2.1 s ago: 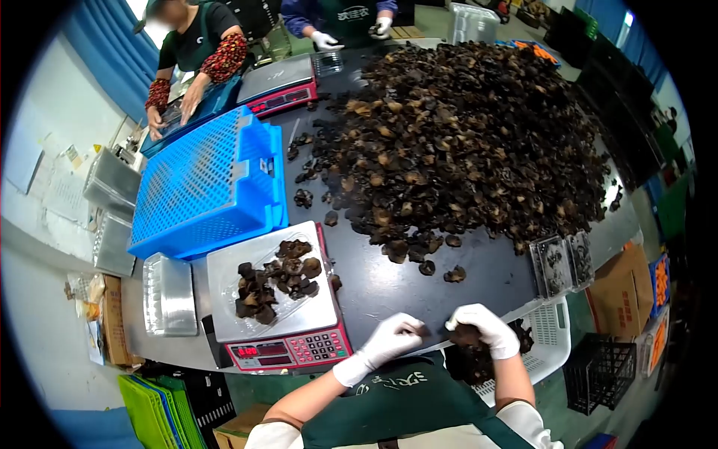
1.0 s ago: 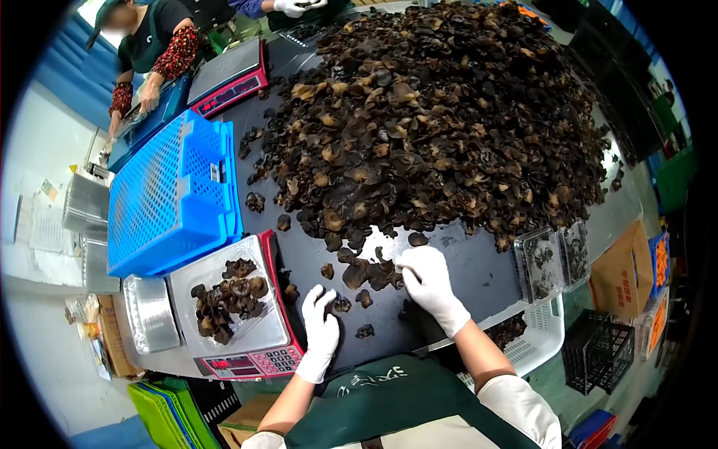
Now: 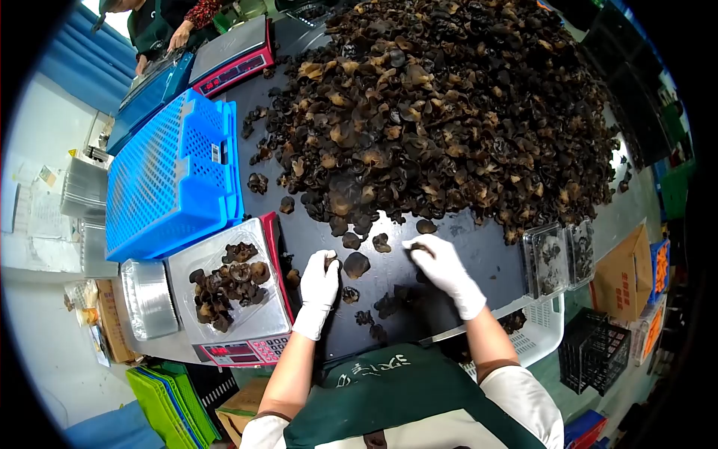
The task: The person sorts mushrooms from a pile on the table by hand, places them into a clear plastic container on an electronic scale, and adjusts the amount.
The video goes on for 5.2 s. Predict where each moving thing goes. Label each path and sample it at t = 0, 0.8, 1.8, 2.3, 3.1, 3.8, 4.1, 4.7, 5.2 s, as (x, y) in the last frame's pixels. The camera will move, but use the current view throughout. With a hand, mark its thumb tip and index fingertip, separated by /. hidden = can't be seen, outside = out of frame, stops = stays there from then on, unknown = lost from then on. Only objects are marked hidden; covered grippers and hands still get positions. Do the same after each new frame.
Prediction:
handful of dark mushrooms: (361, 292) (368, 320) (219, 298) hidden hidden hidden hidden hidden hidden
left hand: (337, 263)/(331, 255) (351, 310)/(355, 303) (226, 318)/(200, 289) (216, 340)/(170, 295) (234, 315)/(210, 277) (237, 314)/(213, 279) (237, 312)/(213, 278) (202, 321)/(168, 280) (217, 337)/(180, 302)
right hand: (412, 256)/(408, 245) (390, 332)/(384, 323) (236, 315)/(208, 300) (251, 312)/(227, 274) (219, 294)/(207, 281) (249, 273)/(245, 264) (215, 285)/(215, 279) (353, 255)/(351, 243) (251, 267)/(246, 259)

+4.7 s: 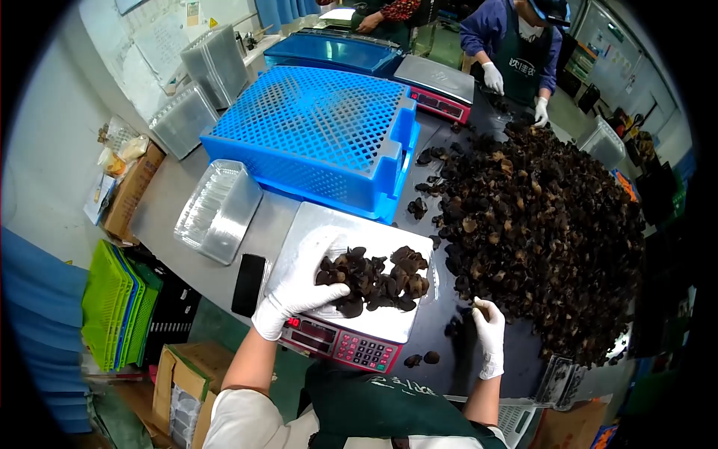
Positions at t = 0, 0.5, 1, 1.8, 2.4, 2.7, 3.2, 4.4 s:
clear plastic container: (370, 280) (370, 280) (370, 280) (370, 280) (370, 280) (370, 280) (370, 280) (329, 152)
left hand: (348, 292)/(336, 231) (336, 313)/(326, 257) (351, 311)/(342, 254) (275, 273)/(268, 245) (284, 287)/(278, 258) (300, 289)/(295, 260) (291, 285)/(284, 268) (284, 170)/(281, 162)
right hand: (473, 311)/(474, 301) (430, 277)/(431, 269) (413, 272)/(412, 262) (475, 385)/(470, 393) (451, 355)/(457, 349) (480, 312)/(485, 302) (423, 278)/(429, 259) (405, 176)/(402, 166)

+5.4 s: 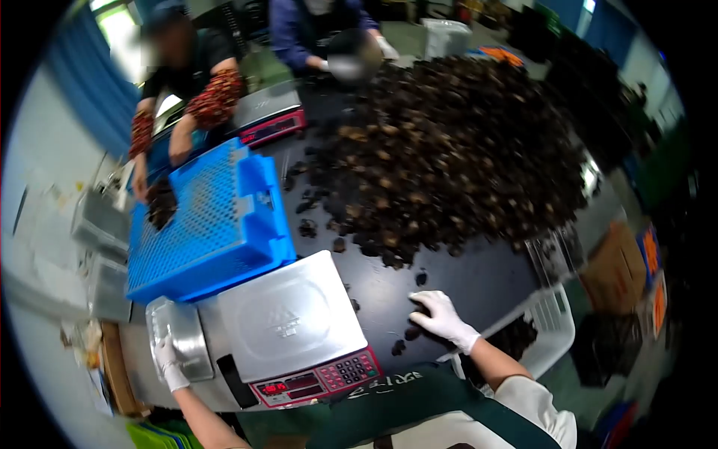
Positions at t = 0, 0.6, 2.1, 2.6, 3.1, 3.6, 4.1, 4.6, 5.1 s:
clear plastic container: (179, 337) (200, 349) (288, 318) stops
handful of dark mushrooms: hidden hidden hidden (476, 254) (476, 254) (476, 254) (476, 254) (457, 287) (451, 282)
left hand: (166, 335)/(172, 340) (243, 345)/(245, 343) (397, 350)/(386, 327) (369, 243)/(347, 236) (366, 238)/(357, 229) (319, 229)/(312, 230) (427, 293)/(425, 281) (419, 317)/(399, 288) (396, 304)/(391, 290)
right hand: (413, 317)/(412, 296) (368, 319)/(366, 304) (442, 277)/(445, 256) (473, 259)/(484, 234) (457, 247)/(452, 238) (441, 239)/(438, 237) (519, 292)/(505, 291) (457, 320)/(450, 306) (469, 232)/(466, 230)

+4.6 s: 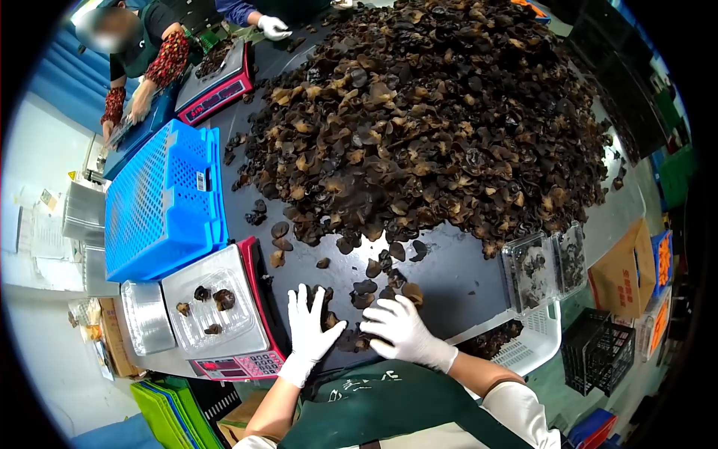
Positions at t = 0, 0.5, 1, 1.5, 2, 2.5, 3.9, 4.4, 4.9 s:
handful of dark mushrooms: (359, 317) (352, 311) (352, 311) (352, 311) (347, 325) (368, 313) (396, 318) (366, 319) (366, 319)
left hand: (341, 322)/(319, 288) (310, 307)/(305, 292) (324, 300)/(324, 285) (379, 331)/(386, 324) (321, 325)/(318, 309) (358, 333)/(357, 317) (387, 310)/(392, 287) (340, 254)/(339, 233) (311, 266)/(300, 249)
right hand: (374, 341)/(367, 325) (409, 235)/(405, 231) (412, 304)/(406, 299) (440, 277)/(435, 269) (375, 329)/(369, 321) (455, 269)/(452, 261) (428, 305)/(426, 276) (384, 276)/(382, 251) (408, 266)/(406, 255)

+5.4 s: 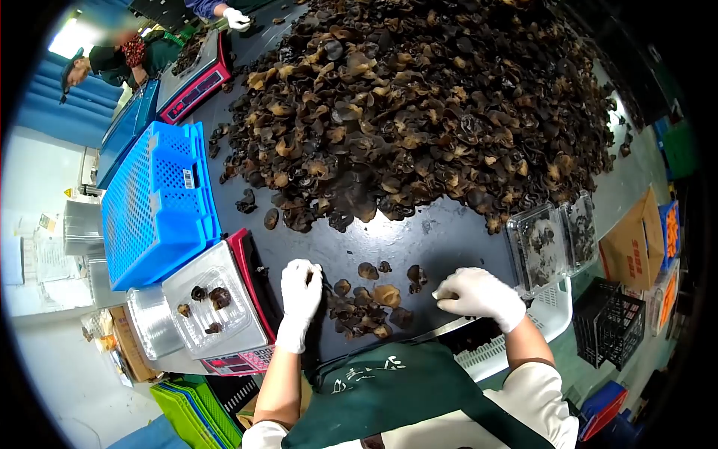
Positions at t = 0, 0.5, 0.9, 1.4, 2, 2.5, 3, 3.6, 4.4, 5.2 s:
handful of dark mushrooms: (366, 310) (366, 310) (366, 310) (361, 334) (351, 325) (430, 273) (424, 265) (312, 282) (204, 313) (204, 313)
left hand: (315, 270)/(313, 272) (302, 298)/(297, 282) (305, 294)/(298, 278) (365, 348)/(359, 309) (352, 320)/(352, 305) (350, 300)/(353, 279) (353, 326)/(360, 309) (204, 331)/(195, 320) (197, 347)/(163, 316) (261, 368)/(263, 353)
right hand: (443, 302)/(442, 298) (408, 305)/(405, 302) (403, 292)/(395, 252) (381, 339)/(361, 312) (362, 323)/(339, 319) (433, 241)/(423, 249) (430, 232)/(422, 243) (300, 255)/(291, 252) (248, 285)/(243, 268) (329, 342)/(328, 342)

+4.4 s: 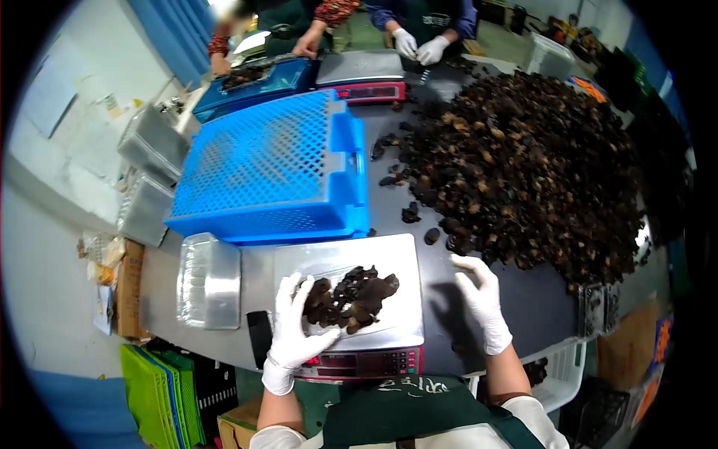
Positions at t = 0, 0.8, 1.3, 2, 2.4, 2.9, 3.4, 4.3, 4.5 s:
handful of dark mushrooms: hidden hidden hidden hidden hidden (520, 264) (495, 295) (498, 318) (498, 318)
left hand: (336, 333)/(311, 282) (413, 367)/(421, 351) (380, 341)/(391, 344) (484, 297)/(474, 268) (529, 351)/(534, 347) (498, 278)/(502, 259) (488, 317)/(489, 295) (468, 291)/(470, 269) (472, 300)/(479, 286)
right hand: (455, 277)/(453, 261) (450, 356)/(451, 356) (452, 344)/(458, 326) (552, 365)/(570, 355) (556, 313)/(561, 301) (518, 288)/(520, 281) (505, 334)/(504, 309) (513, 294)/(508, 286) (498, 277)/(492, 261)

